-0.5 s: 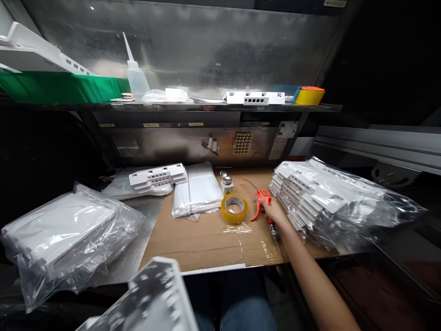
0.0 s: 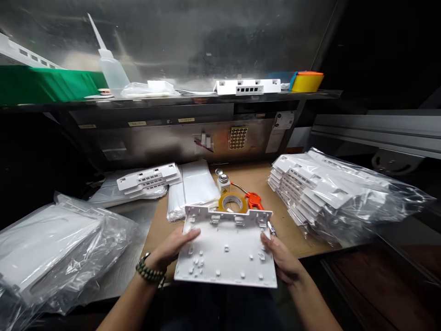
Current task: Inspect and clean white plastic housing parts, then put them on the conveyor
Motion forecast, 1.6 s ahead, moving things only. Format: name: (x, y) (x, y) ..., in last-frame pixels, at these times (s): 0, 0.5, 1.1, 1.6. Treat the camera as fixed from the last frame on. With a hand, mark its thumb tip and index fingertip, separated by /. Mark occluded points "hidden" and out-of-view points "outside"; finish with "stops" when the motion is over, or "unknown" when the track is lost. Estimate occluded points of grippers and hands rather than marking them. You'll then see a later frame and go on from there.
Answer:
white plastic housing panel: (226, 248) (256, 223) (230, 208) (226, 208)
left hand: (200, 226)/(205, 231) (195, 200)/(195, 196) (196, 195)/(191, 192) (185, 184)/(196, 167)
right hand: (260, 233)/(244, 233) (293, 223)/(276, 219) (245, 218)/(238, 215) (232, 222)/(228, 219)

